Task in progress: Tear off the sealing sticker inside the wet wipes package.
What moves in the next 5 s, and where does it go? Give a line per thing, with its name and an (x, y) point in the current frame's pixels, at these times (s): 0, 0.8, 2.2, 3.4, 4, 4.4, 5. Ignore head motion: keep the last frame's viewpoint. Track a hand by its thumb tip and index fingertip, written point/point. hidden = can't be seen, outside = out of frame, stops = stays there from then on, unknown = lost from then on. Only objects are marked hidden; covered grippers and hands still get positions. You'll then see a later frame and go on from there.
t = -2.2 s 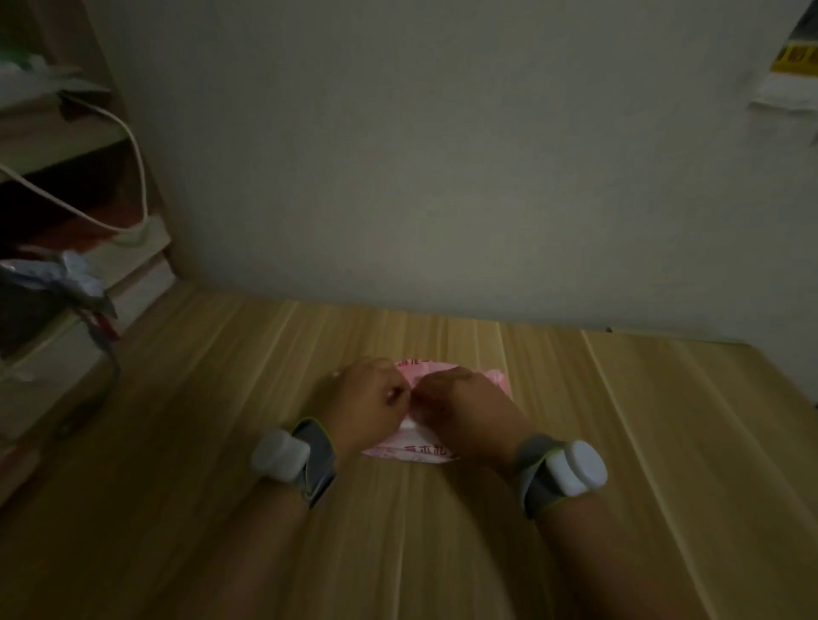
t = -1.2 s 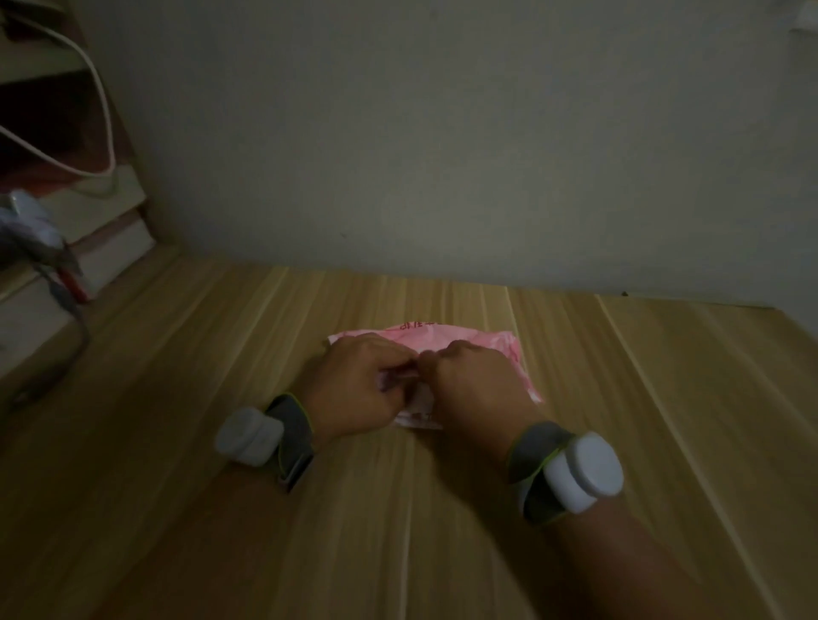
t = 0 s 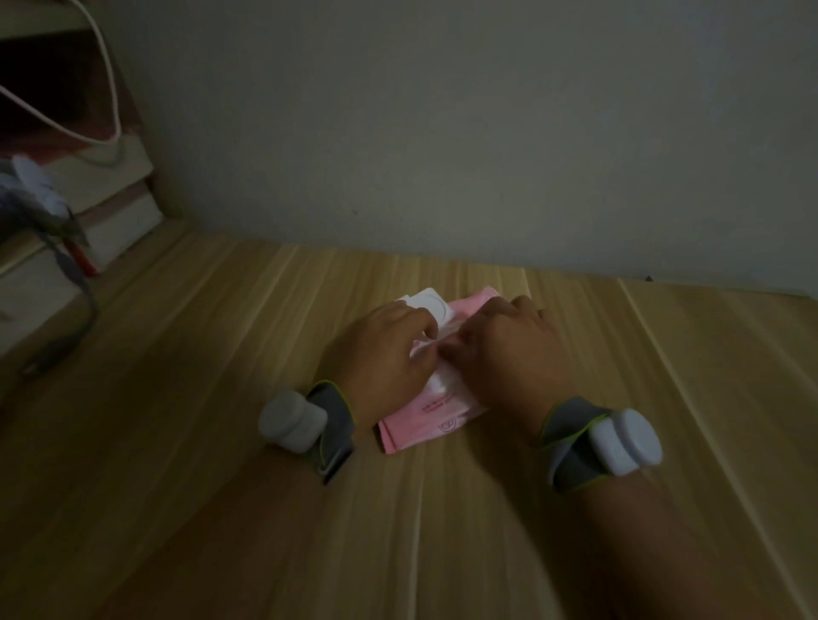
left hand: (434, 340)/(434, 335) (432, 357)/(424, 368) (436, 360)/(432, 358) (438, 357)/(418, 377) (434, 357)/(420, 374) (432, 364)/(426, 366) (433, 366)/(426, 364)
right hand: (445, 337)/(466, 343) (460, 332)/(474, 346) (467, 339)/(465, 342) (459, 347)/(461, 346) (451, 350)/(454, 347) (451, 347)/(450, 345) (447, 349)/(445, 346)

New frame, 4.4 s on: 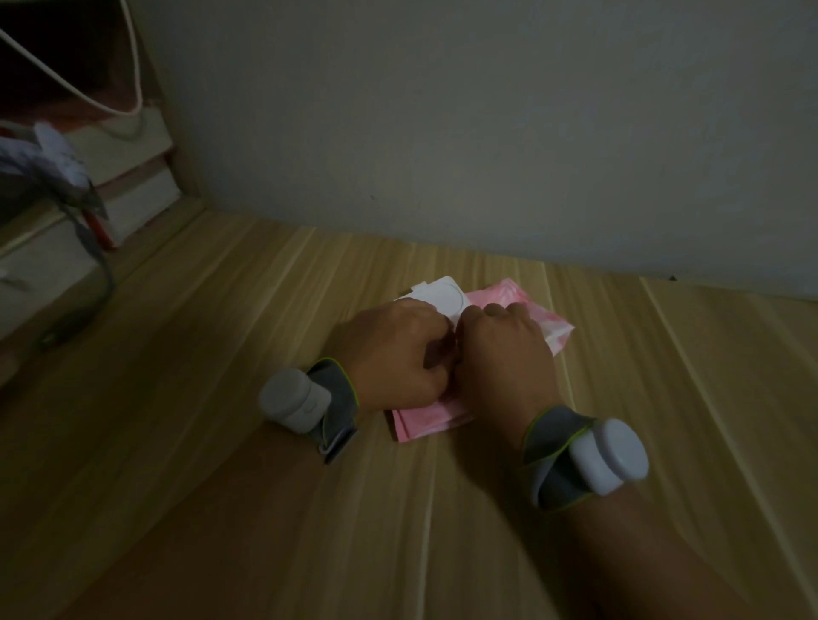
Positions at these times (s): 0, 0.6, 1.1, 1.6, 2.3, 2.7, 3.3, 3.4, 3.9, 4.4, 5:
left hand: (450, 354)/(441, 355) (450, 355)/(442, 354) (447, 360)/(444, 337) (444, 372)/(436, 345) (444, 373)/(435, 346) (440, 374)/(436, 346) (438, 373)/(435, 347) (438, 372)/(434, 347) (435, 373)/(429, 350) (441, 371)/(431, 348) (458, 369)/(456, 355)
right hand: (469, 337)/(467, 335) (464, 339)/(462, 336) (458, 347)/(459, 339) (438, 337)/(451, 342) (444, 342)/(439, 346) (450, 348)/(434, 343) (439, 341)/(432, 342) (436, 339)/(431, 342) (435, 349)/(423, 349) (432, 350)/(419, 356) (469, 322)/(458, 328)

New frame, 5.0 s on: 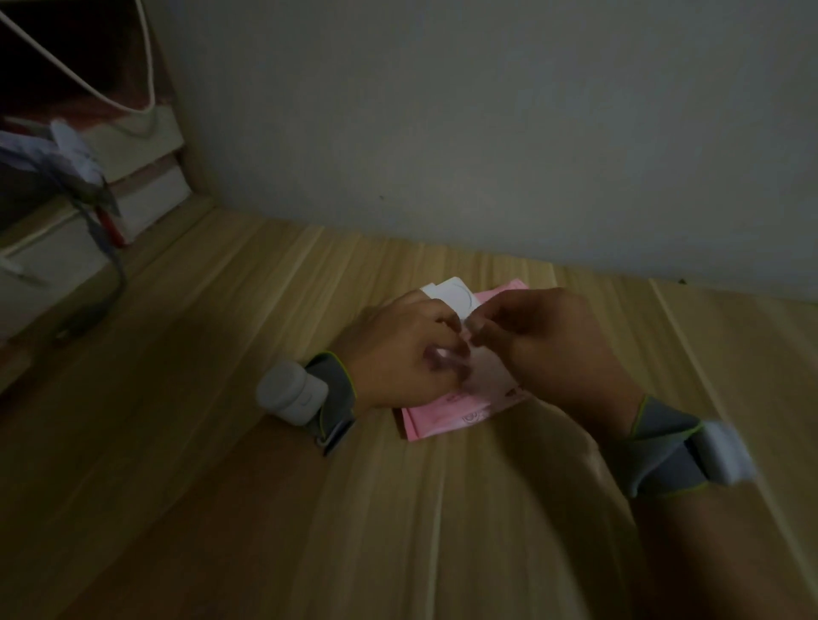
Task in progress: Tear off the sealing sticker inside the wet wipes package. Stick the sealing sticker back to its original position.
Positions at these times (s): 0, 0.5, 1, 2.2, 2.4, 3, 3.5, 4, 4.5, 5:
translucent sealing sticker: (460, 343) (476, 351) (482, 339) (458, 336) (459, 338) (461, 344) stops
left hand: (468, 369)/(465, 356) (442, 356)/(451, 352) (409, 352)/(441, 335) (428, 333)/(435, 345) (428, 338)/(433, 349) (430, 343)/(437, 352) (433, 347)/(443, 352) (432, 349)/(449, 350) (429, 346)/(445, 349) (417, 346)/(456, 342)
right hand: (479, 322)/(468, 328) (491, 353)/(490, 344) (513, 319)/(505, 321) (484, 314)/(481, 315) (489, 317)/(484, 322) (486, 323)/(486, 335) (486, 326)/(486, 339) (486, 328)/(486, 338) stops

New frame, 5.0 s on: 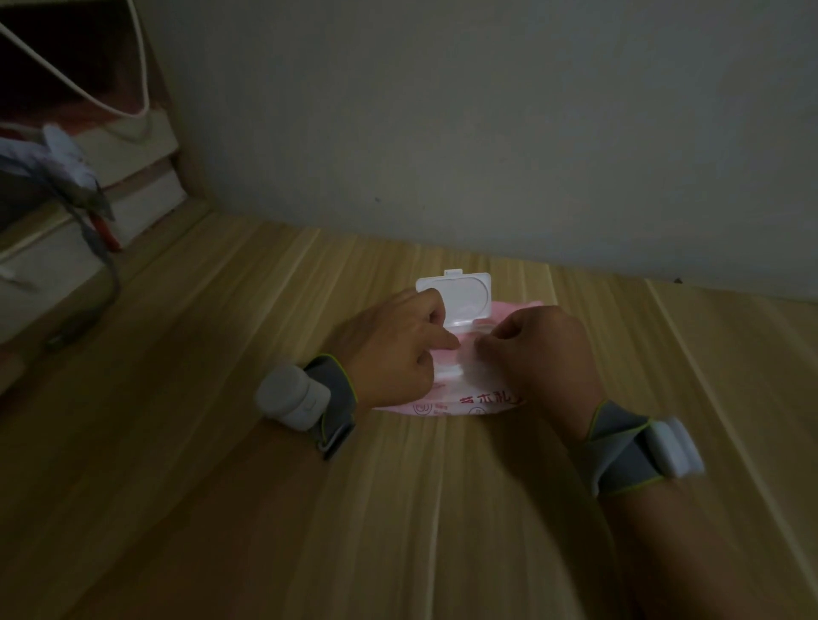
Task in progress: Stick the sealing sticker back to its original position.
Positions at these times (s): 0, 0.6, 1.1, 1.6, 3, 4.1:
left hand: (415, 348)/(454, 344) (418, 350)/(457, 341) (422, 354)/(471, 335) (422, 359)/(473, 334) (427, 346)/(442, 359) (426, 343)/(428, 361)
right hand: (481, 333)/(484, 345) (482, 334)/(485, 345) (473, 329)/(487, 344) (471, 329)/(488, 348) (456, 342)/(465, 372) (452, 322)/(449, 348)

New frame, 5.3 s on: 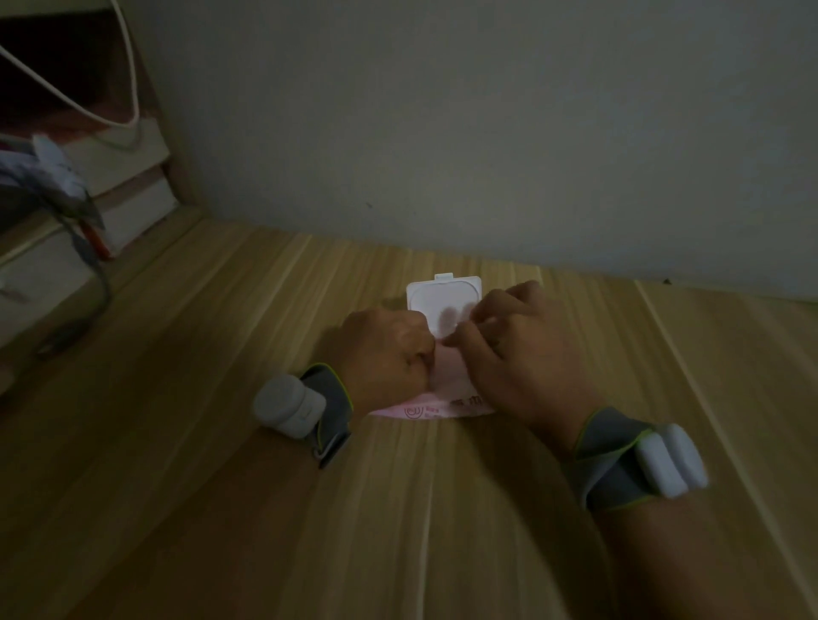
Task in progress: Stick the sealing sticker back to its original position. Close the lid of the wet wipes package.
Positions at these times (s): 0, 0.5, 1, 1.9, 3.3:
left hand: (417, 349)/(424, 364) (416, 349)/(427, 367) (416, 348)/(429, 365) (413, 348)/(420, 365) (447, 338)/(457, 336)
right hand: (464, 318)/(467, 346) (476, 325)/(473, 344) (479, 314)/(482, 339) (495, 305)/(489, 328) (460, 340)/(449, 340)

